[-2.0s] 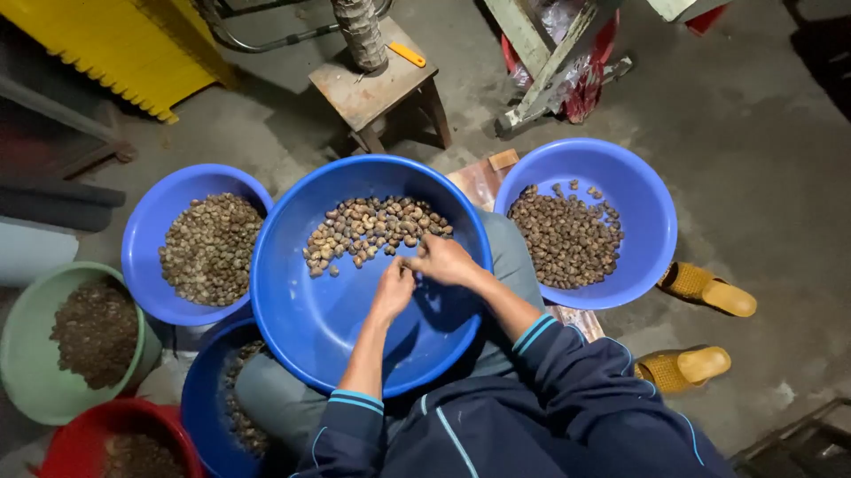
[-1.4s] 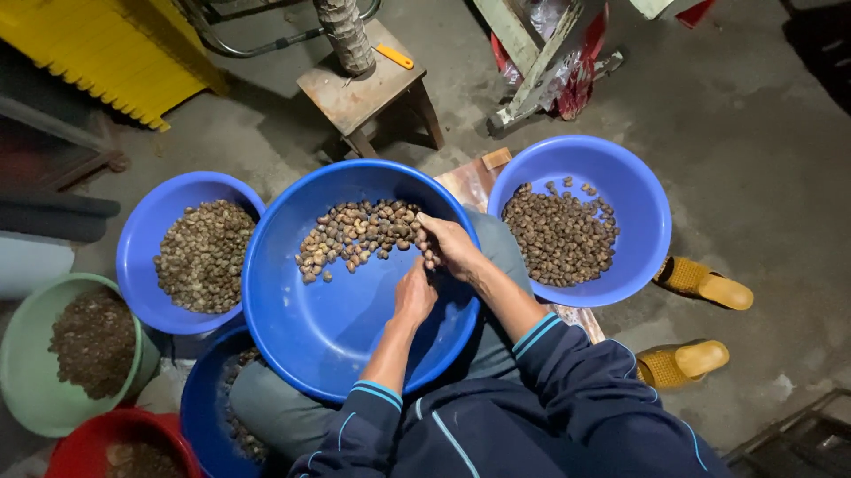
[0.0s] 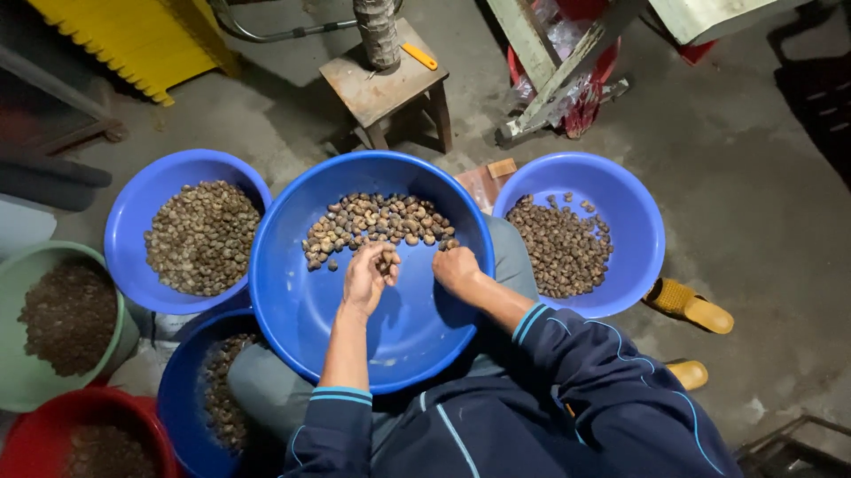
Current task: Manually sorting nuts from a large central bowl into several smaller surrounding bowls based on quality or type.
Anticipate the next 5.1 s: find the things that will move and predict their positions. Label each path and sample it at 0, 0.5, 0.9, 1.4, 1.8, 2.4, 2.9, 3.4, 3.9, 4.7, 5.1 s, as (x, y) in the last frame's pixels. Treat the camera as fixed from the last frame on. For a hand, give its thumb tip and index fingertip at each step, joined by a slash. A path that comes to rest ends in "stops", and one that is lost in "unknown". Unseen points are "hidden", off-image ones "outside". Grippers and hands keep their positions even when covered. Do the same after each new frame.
handful of brown nuts: (449, 248) (399, 259) (489, 225) (552, 252) hidden hidden hidden hidden hidden hidden hidden
handful of brown nuts: hidden hidden hidden hidden (328, 259) (334, 266) hidden hidden hidden (345, 265) (360, 264)
left hand: (381, 245)/(390, 248) (402, 246)/(403, 242) (342, 253)/(336, 247) (345, 265)/(341, 255) (331, 253)/(330, 245) (332, 250)/(341, 249) (364, 250)/(350, 243) (366, 259)/(354, 251) (373, 262)/(358, 254) (346, 245)/(349, 251) (372, 267)/(362, 264)
right hand: (442, 261)/(444, 261) (398, 233)/(390, 246) (478, 193)/(473, 208) (559, 238)/(554, 245) (550, 207)/(558, 203) (428, 256)/(428, 242) (431, 255)/(431, 256) (435, 256)/(437, 259) (422, 273)/(422, 258) (380, 267)/(385, 251) (386, 262)/(389, 249)

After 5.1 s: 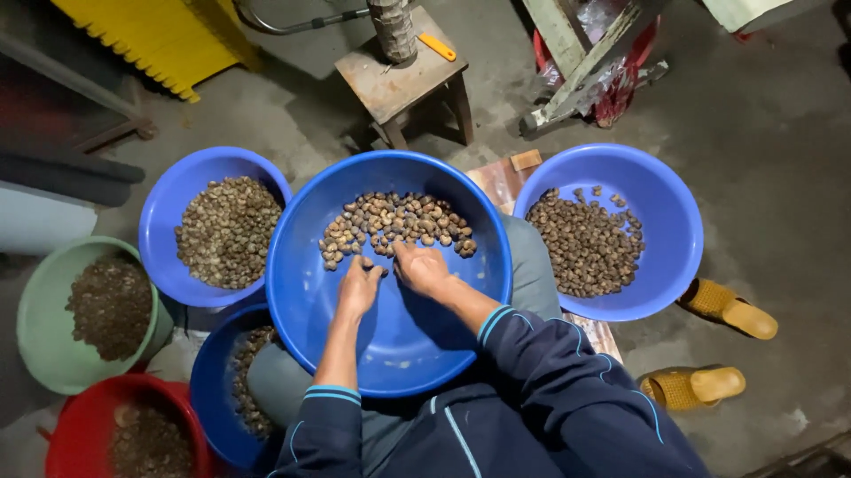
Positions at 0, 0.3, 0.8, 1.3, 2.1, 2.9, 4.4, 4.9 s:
handful of brown nuts: (371, 270) (372, 269) (373, 268) (374, 266) (425, 249) (571, 260) hidden hidden
left hand: (383, 273)/(373, 269) (391, 271)/(378, 280) (394, 274)/(379, 272) (387, 270)/(379, 266) (378, 251)/(376, 241) (377, 249)/(366, 237) (374, 253)/(377, 253) (366, 251)/(370, 249)
right hand: (397, 267)/(400, 253) (422, 241)/(422, 232) (419, 243)/(427, 233) (406, 243)/(414, 246) (418, 216)/(414, 237) (580, 241)/(578, 247) (445, 238)/(443, 236) (423, 241)/(424, 245)

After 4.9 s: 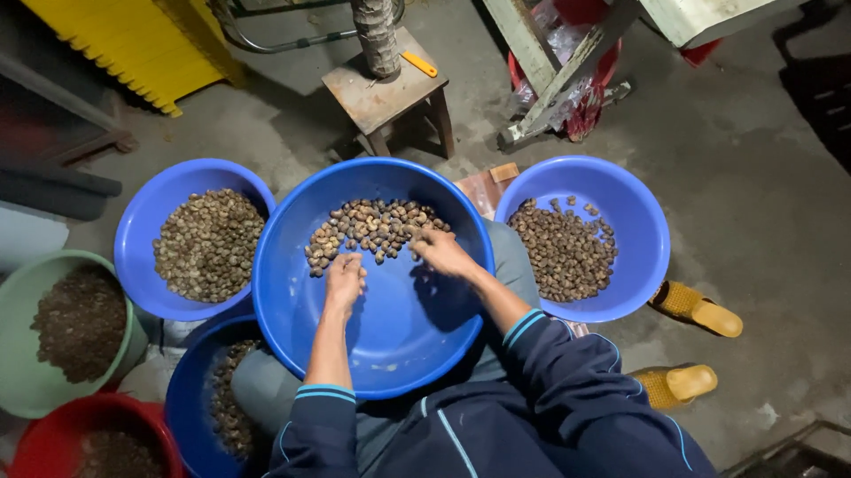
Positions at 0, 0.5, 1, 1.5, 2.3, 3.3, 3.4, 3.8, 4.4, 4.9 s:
handful of brown nuts: (358, 275) (357, 279) (357, 283) (318, 284) hidden (450, 237) (511, 239) (581, 277) hidden hidden
left hand: (356, 261)/(360, 258) (364, 270)/(350, 265) (361, 267)/(360, 272) (314, 268)/(319, 266) (372, 267)/(365, 269) (358, 269)/(357, 265) (352, 282)/(350, 276) (320, 295)/(310, 274) (319, 273)/(319, 266) (354, 271)/(345, 264)
right hand: (413, 248)/(413, 252) (392, 253)/(400, 251) (393, 266)/(398, 248) (386, 248)/(395, 251) (390, 262)/(399, 254) (441, 210)/(448, 222) (505, 205)/(503, 216) (583, 263)/(578, 259) (444, 232)/(440, 223) (443, 257)/(439, 251)

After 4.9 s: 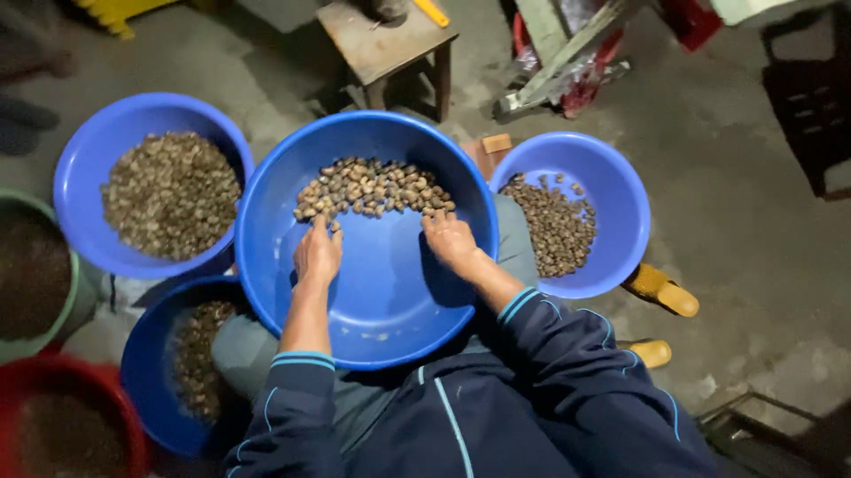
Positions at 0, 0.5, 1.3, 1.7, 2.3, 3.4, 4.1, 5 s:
handful of brown nuts: hidden hidden (316, 238) (322, 241) (357, 236) hidden hidden hidden
left hand: (339, 234)/(329, 226) (342, 235)/(333, 228) (308, 209)/(327, 222) (324, 227)/(327, 214) (369, 236)/(373, 233) (393, 233)/(385, 225) (384, 225)/(377, 225) (366, 219)/(358, 217)
right hand: (433, 227)/(430, 220) (409, 223)/(413, 233) (427, 259)/(421, 246) (390, 247)/(404, 260) (414, 215)/(425, 209) (398, 199)/(406, 201) (396, 218)/(406, 212) (392, 211)/(396, 202)

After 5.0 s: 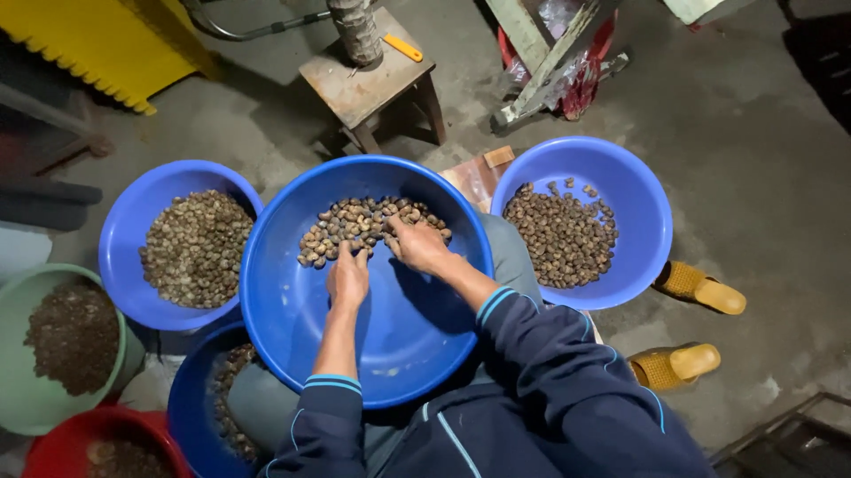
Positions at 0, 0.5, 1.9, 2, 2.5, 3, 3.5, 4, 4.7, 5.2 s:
handful of brown nuts: hidden hidden hidden hidden (353, 262) (376, 271) (488, 230) (578, 249) hidden hidden
handful of brown nuts: hidden hidden hidden hidden hidden hidden hidden hidden (374, 255) (350, 274)
left hand: (367, 252)/(360, 251) (379, 257)/(371, 249) (339, 263)/(341, 266) (344, 264)/(335, 257) (353, 250)/(346, 249) (389, 271)/(384, 265) (369, 280)/(368, 269) (385, 275)/(382, 265) (381, 261)/(377, 255) (360, 270)/(363, 269)
right hand: (391, 242)/(395, 232) (398, 242)/(391, 230) (392, 254)/(388, 248) (394, 256)/(391, 250) (382, 242)/(385, 254) (376, 239)/(365, 261) (489, 196)/(475, 211) (591, 226)/(580, 235) (427, 241)/(425, 227) (420, 239)/(414, 232)

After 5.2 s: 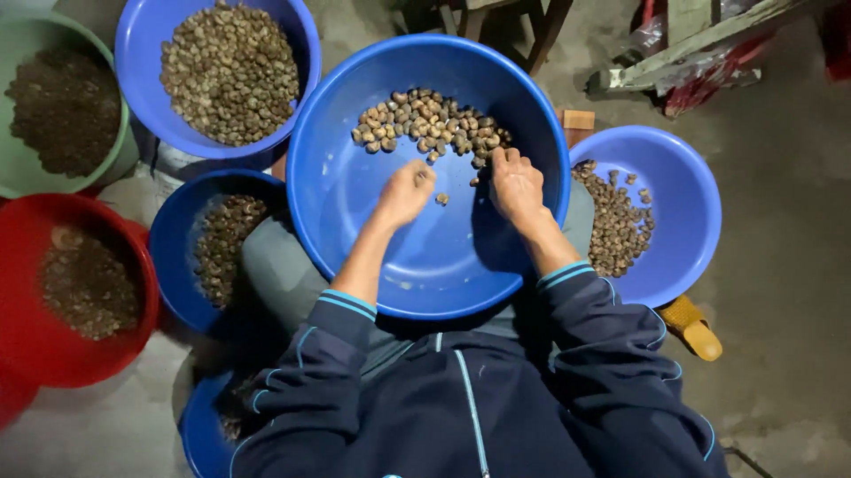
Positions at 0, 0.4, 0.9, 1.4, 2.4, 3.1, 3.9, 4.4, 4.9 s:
handful of brown nuts: (422, 178) (444, 194) (425, 181) (424, 180) hidden (414, 156) (393, 164) (380, 168) (383, 162)
handful of brown nuts: hidden (503, 161) hidden hidden hidden hidden hidden (459, 169) (440, 157)
left hand: (436, 179)/(435, 179) (450, 199)/(440, 192) (430, 156)/(438, 166) (428, 163)/(434, 159) (447, 165)/(431, 151) (399, 126)/(423, 135) (417, 175)/(409, 165) (383, 137)/(381, 146) (381, 140)/(391, 151)
right hand: (501, 173)/(500, 163) (506, 143)/(496, 149) (486, 176)/(490, 165) (472, 184)/(483, 174) (494, 166)/(496, 157) (479, 162)/(497, 152) (431, 166)/(444, 155) (455, 138)/(447, 146) (430, 159)/(443, 153)

